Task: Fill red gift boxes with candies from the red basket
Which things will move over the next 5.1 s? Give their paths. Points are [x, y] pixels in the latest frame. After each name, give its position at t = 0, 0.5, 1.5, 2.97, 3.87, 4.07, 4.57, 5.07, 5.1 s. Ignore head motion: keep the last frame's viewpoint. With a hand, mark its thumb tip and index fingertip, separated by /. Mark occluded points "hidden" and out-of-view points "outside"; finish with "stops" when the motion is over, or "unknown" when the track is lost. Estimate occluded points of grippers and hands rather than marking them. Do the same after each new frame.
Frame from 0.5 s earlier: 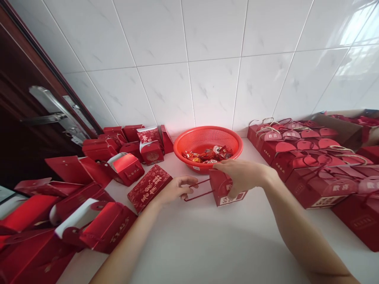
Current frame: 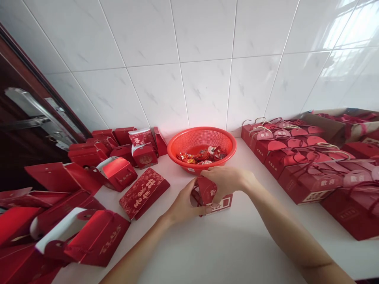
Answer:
red gift box with cream double-happiness label: [213, 196] [213, 195] [297, 145] [317, 129] stops
red gift box with white lining and cord handle: [89, 235] [89, 235] [89, 235] [89, 235] [89, 235] [89, 235] [89, 235] [103, 248] [105, 252]
left hand: [214, 209]/[209, 182] [212, 206]/[205, 176] [198, 187]/[204, 182] [202, 189]/[207, 193] [189, 188]/[192, 189] [170, 179]/[170, 171] [113, 188]/[108, 179] [110, 227]/[109, 225] [112, 229]/[112, 226]
right hand: [215, 205]/[208, 186] [218, 201]/[204, 183] [302, 153]/[282, 117] [323, 120]/[307, 122] [195, 232]/[192, 238] [193, 229]/[188, 233] [193, 230]/[189, 233] [192, 227]/[189, 231] [192, 227]/[189, 229]

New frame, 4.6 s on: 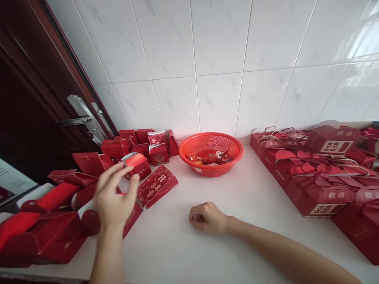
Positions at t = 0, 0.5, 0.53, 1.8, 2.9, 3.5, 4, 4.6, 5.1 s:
red gift box with white lining and cord handle: [127, 217] [127, 218] [129, 220] [215, 193] [219, 203] stops
red plastic basket: [211, 153] [211, 153] [211, 153] [211, 153] [211, 153] [208, 151] [210, 149] [212, 140] [217, 144]
left hand: [135, 175]/[133, 167] [131, 206]/[129, 205] [133, 207]/[132, 206] [212, 199]/[213, 202] [207, 157]/[209, 160] [216, 170]/[212, 170] [219, 181]/[214, 166] [213, 168]/[213, 160] [209, 154]/[210, 153]
right hand: [196, 224]/[192, 227] [196, 222]/[192, 224] [195, 221]/[193, 223] [228, 187]/[229, 185] [226, 146]/[224, 145] [227, 149]/[220, 149] [219, 146]/[221, 147] [221, 142]/[222, 141] [209, 155]/[208, 144]

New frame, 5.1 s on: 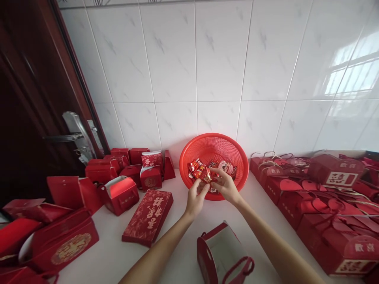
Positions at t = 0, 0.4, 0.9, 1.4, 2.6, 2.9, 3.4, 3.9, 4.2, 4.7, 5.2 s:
bunch of red wrapped candies: [213, 176] [209, 180] [233, 214] [230, 218] [243, 216] [242, 219] [240, 218] [238, 219] [236, 219] stops
left hand: [210, 183]/[210, 180] [210, 184]/[211, 184] [211, 190]/[215, 188] [221, 193]/[217, 193] [235, 213]/[250, 217] [232, 212]/[244, 214] [201, 200]/[204, 193] [201, 202]/[205, 193] [201, 200]/[205, 194] [201, 174]/[201, 174] [207, 167]/[205, 163]
right hand: [210, 184]/[208, 171] [210, 181]/[210, 181] [231, 204]/[230, 206] [226, 215]/[223, 215] [247, 197]/[237, 202] [239, 209]/[237, 210] [236, 211]/[235, 213] unknown

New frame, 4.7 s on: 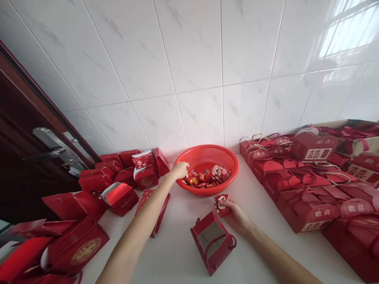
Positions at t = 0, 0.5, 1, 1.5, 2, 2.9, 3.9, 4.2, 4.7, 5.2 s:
red and white wrapped candy: hidden [194, 165] [212, 180] [202, 174] [199, 180] hidden hidden hidden hidden hidden
left hand: [192, 168]/[192, 167] [195, 162]/[194, 158] [207, 187]/[208, 187] [199, 179]/[202, 177] [200, 184]/[205, 183] [200, 187]/[206, 188] [201, 186]/[206, 185] [193, 173]/[197, 171] [193, 178]/[192, 175] [193, 174]/[192, 173]
right hand: [219, 201]/[218, 203] [219, 203]/[218, 205] [223, 195]/[221, 199] [222, 193]/[221, 199] [222, 197]/[220, 204] [220, 201]/[220, 204] [218, 203]/[219, 205] stops

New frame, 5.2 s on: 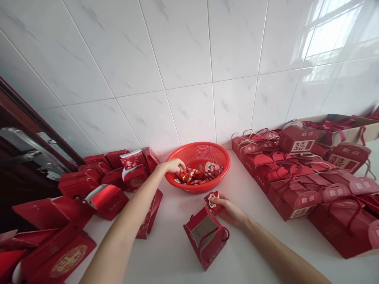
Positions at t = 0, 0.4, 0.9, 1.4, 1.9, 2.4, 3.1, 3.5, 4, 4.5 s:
red candy with round white emblem: hidden [181, 163] [199, 168] [212, 178] [217, 188] [216, 194] hidden hidden hidden hidden
orange-red candy packet: hidden hidden hidden hidden hidden hidden hidden hidden [185, 166] [203, 221]
left hand: [186, 172]/[185, 171] [184, 167]/[187, 164] [201, 166]/[203, 165] [208, 183]/[211, 187] [211, 192]/[217, 198] [208, 198]/[217, 205] [188, 179]/[186, 177] [189, 176]/[188, 174] [184, 166]/[188, 159] [197, 213]/[208, 212]
right hand: [210, 198]/[209, 200] [210, 198]/[209, 200] [213, 190]/[211, 197] [218, 187]/[211, 193] [215, 190]/[212, 192] [217, 193]/[213, 194] [214, 196]/[211, 196] stops

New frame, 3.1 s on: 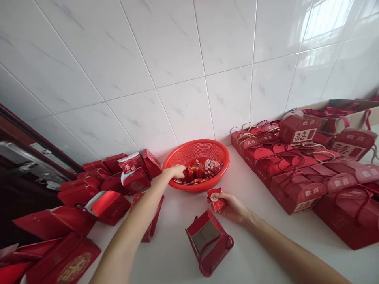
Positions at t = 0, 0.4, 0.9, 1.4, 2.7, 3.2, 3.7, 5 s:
red gift box with white lining and cord handle: [209, 241] [209, 241] [209, 241] [209, 241] [209, 232] [204, 226] [209, 235] [210, 235]
bunch of red wrapped candies: [216, 200] [216, 201] [216, 200] [216, 201] [214, 201] [219, 200] [198, 206] [208, 220]
orange-red candy packet: hidden hidden [183, 166] [202, 224] hidden hidden hidden hidden
left hand: [188, 178]/[186, 177] [189, 176]/[187, 174] [181, 167]/[185, 159] [194, 217]/[206, 215] [198, 226]/[201, 232] [186, 216]/[199, 200] [191, 232]/[200, 203] [194, 236]/[195, 202]
right hand: [213, 195]/[211, 195] [213, 196]/[212, 195] [213, 196]/[211, 196] [213, 196]/[211, 197] [212, 199]/[211, 197] [214, 194]/[210, 193] [190, 218]/[192, 199] [207, 209]/[206, 203]

